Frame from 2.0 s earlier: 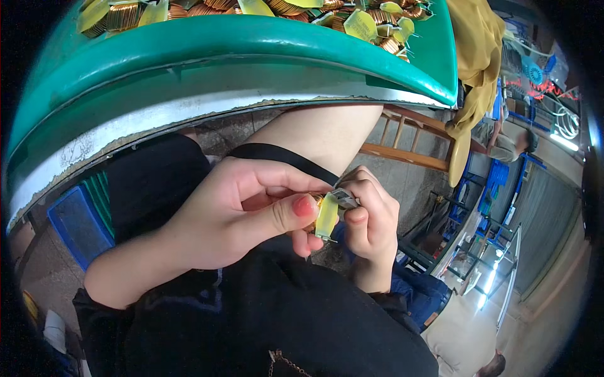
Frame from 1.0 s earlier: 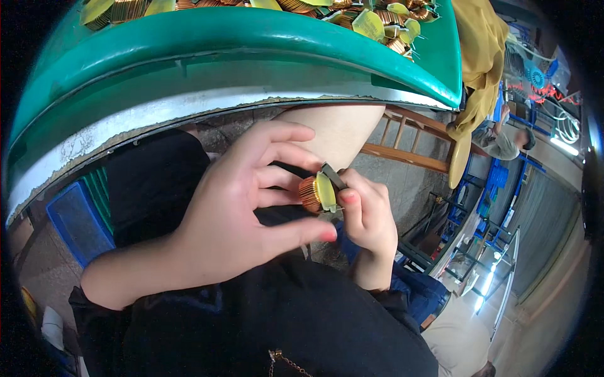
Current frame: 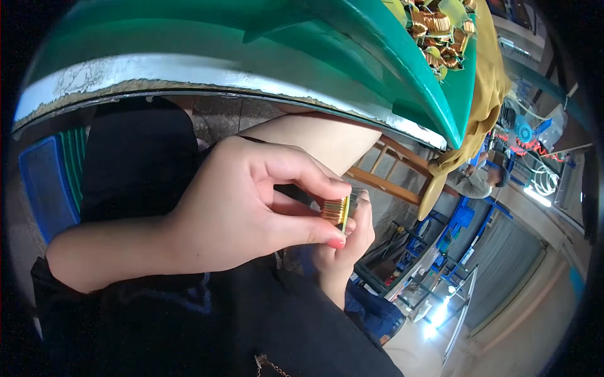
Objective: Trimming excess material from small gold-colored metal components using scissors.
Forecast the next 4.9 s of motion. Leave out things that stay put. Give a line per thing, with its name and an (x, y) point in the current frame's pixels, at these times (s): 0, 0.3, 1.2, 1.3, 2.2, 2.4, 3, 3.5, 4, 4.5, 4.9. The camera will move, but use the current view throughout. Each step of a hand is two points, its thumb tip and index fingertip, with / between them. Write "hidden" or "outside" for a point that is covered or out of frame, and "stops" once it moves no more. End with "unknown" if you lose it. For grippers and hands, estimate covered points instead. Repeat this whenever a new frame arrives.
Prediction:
small pliers with green handles: (357, 196) (356, 194) (372, 197) (370, 198) hidden hidden (360, 225) (360, 234) (363, 238) (377, 250) (375, 224)
copper coil with yellow base: (336, 210) (337, 208) (345, 208) (341, 212) (336, 209) (336, 206) (337, 203) (336, 215) (342, 217) (346, 231) (345, 237)
left hand: (323, 243)/(337, 196) (325, 243)/(336, 197) (338, 246)/(347, 197) (334, 248)/(347, 201) (331, 248)/(342, 204) (331, 241)/(340, 196) (329, 240)/(333, 192) (324, 248)/(336, 202) (333, 250)/(340, 205) (335, 256)/(339, 217) (337, 262)/(346, 225)
right hand: (333, 209)/(334, 197) (324, 201)/(338, 201) (338, 204)/(340, 192) (334, 202)/(339, 190) (325, 201)/(334, 193) (322, 198)/(331, 193) (337, 230)/(327, 206) (325, 238)/(329, 223) (341, 240)/(335, 222) (339, 245)/(333, 223) (347, 227)/(335, 201)

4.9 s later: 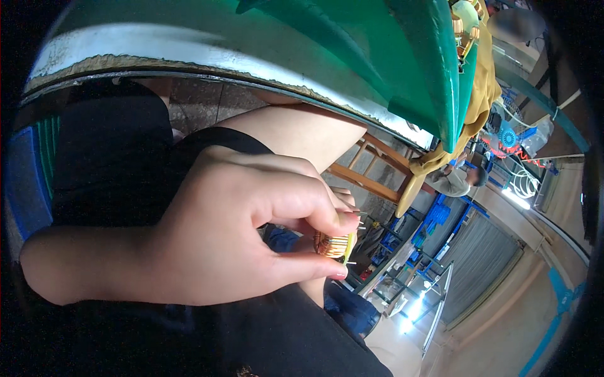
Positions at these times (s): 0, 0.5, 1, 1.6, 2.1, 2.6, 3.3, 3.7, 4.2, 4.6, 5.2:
small pliers with green handles: (361, 226) (365, 222) (344, 244) (372, 228) (317, 189) (267, 161) (246, 154) (244, 156) (245, 156) (244, 160) (243, 167)
copper coil with yellow base: (335, 244) (333, 230) (329, 231) (326, 232) hidden hidden hidden hidden hidden hidden hidden
left hand: (324, 270)/(337, 232) (327, 265)/(336, 220) (316, 262)/(327, 221) (321, 277)/(328, 210) unknown
right hand: (332, 230)/(319, 200) (344, 227)/(317, 203) (332, 255)/(308, 219) (388, 245)/(342, 230) (318, 200)/(295, 195) (269, 183)/(267, 174) (256, 165)/(252, 151) (248, 177)/(252, 166) (250, 175)/(253, 166) unknown

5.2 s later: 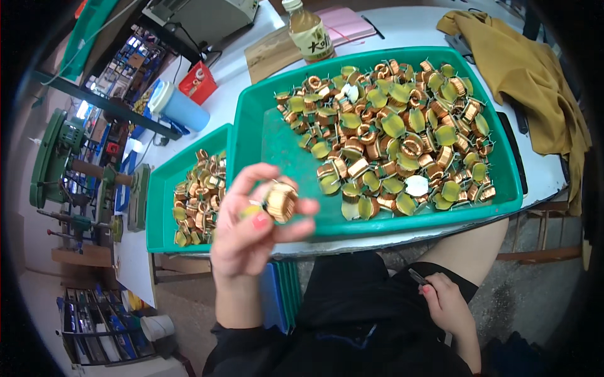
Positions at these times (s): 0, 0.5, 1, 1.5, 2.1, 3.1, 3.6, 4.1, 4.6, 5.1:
small pliers with green handles: (420, 280) (453, 302) (454, 303) (440, 299) (445, 307) (451, 283) (452, 282) (459, 287) (455, 288) (454, 282)
copper coil with yellow base: (251, 213) (360, 275) (377, 281) (380, 282) (385, 288) (386, 290) (390, 286) (397, 277) (399, 279) (402, 283)
copper coil with yellow base: (280, 201) (389, 275) (416, 277) (418, 280) (425, 287) (423, 292) (425, 285) (430, 281) stops
left hand: (266, 210)/(267, 164) (381, 294)/(391, 239) (407, 308)/(413, 258) (408, 311)/(416, 270) (412, 317)/(424, 282) (417, 313)/(426, 284) (420, 308)/(427, 277) (419, 287)/(436, 267) (419, 285)/(439, 273) (429, 295)/(440, 272)
right hand: (426, 291)/(426, 290) (451, 318)/(436, 302) (436, 308)/(447, 292) (425, 304)/(443, 290) (431, 311)/(451, 296) (437, 292)/(449, 280) (441, 289)/(453, 284) (449, 292)/(456, 281) (441, 291)/(454, 279) (440, 289)/(455, 282)

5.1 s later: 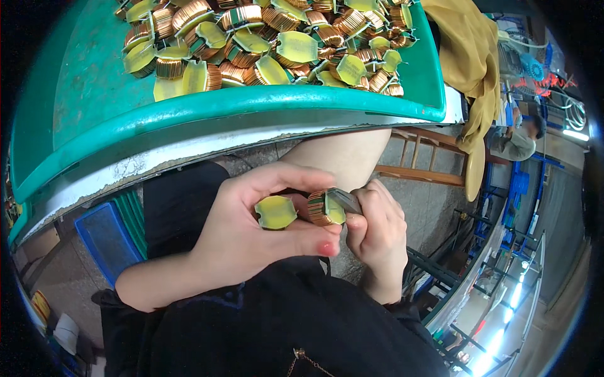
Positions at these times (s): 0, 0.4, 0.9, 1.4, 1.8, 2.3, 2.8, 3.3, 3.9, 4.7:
small pliers with green handles: (349, 202) (350, 199) (355, 212) (345, 215) (419, 217) (350, 209) (358, 191) (348, 155) (394, 183) (330, 188)
copper coil with yellow base: (276, 212) (280, 213) (273, 210) (270, 214) (265, 212) (274, 213) (285, 211) (273, 198) (235, 221) (248, 211)
copper coil with yellow base: (326, 208) (328, 205) (326, 206) (322, 210) (321, 207) (331, 223) (332, 205) (317, 192) (286, 215) (298, 204)
left hand: (329, 229)/(334, 191) (322, 228)/(326, 183) (329, 229)/(328, 185) (323, 234)/(326, 193) (319, 237)/(326, 184) (324, 219)/(339, 207) (325, 225)/(339, 194) (329, 227)/(312, 179) (299, 258)/(294, 183) (303, 242)/(281, 188)
right hand: (331, 212)/(349, 201) (336, 207)/(351, 201) (342, 221)/(350, 205) (327, 223)/(345, 210) (380, 229)/(372, 212) (338, 218)/(348, 201) (346, 208)/(353, 195) (341, 168)/(344, 164) (369, 207)/(363, 191) (318, 203)/(334, 187)

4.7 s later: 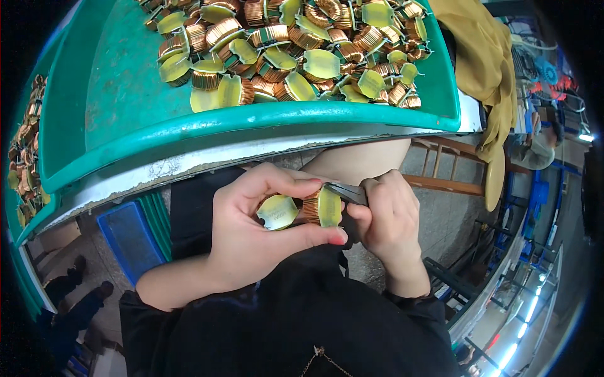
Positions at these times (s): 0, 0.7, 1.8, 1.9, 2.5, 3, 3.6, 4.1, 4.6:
small pliers with green handles: (352, 194) (358, 195) (367, 233) (368, 233) (382, 240) (400, 240) (402, 244) hidden hidden
copper coil with yellow base: (277, 212) (284, 213) (287, 218) (288, 218) (304, 227) (315, 231) (320, 235) (323, 237) (318, 230)
copper coil with yellow base: (323, 207) (328, 209) (333, 217) (334, 216) (347, 226) (353, 229) (357, 231) (361, 232) (352, 225)
left hand: (326, 243)/(307, 192) (338, 243)/(323, 197) (331, 252)/(335, 191) (334, 253)/(335, 193) (347, 256)/(345, 198) (352, 257)/(349, 201) unknown
right hand: (340, 208)/(356, 193) (341, 205)/(359, 190) (349, 241)/(358, 225) (349, 241)/(360, 224) (365, 249)/(360, 224) (359, 251)/(367, 225) (367, 250)/(366, 224) (375, 229)/(363, 197) (350, 213)/(361, 196)

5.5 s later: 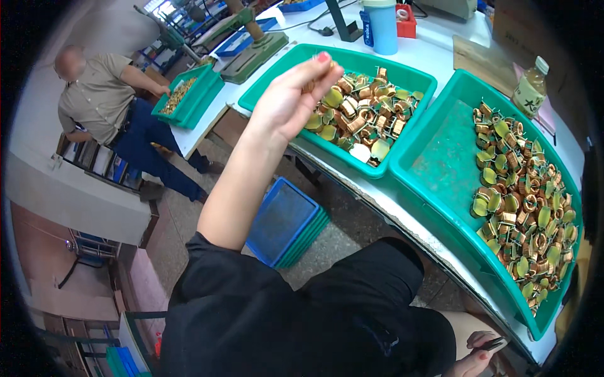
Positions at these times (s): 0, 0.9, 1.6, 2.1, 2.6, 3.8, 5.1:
small pliers with green handles: (490, 346) (468, 340) (461, 335) (470, 341) (458, 365) (459, 340) (463, 342)
copper coil with yellow base: (311, 85) (384, 87) hidden hidden hidden hidden hidden
copper coil with yellow base: hidden hidden (489, 152) (498, 189) (456, 313) (455, 331) (464, 328)
left hand: (319, 62)/(328, 61) (393, 89)/(386, 79) (482, 167)/(478, 151) (498, 213)/(501, 179) (436, 334)/(466, 291) (432, 348)/(463, 324) (461, 328)/(470, 320)
right hand: (485, 358)/(471, 345) (465, 343)/(461, 339) (458, 339)/(456, 337) (469, 357)/(458, 345) (443, 371)/(446, 351) (450, 337)/(458, 338) (454, 339)/(461, 337)

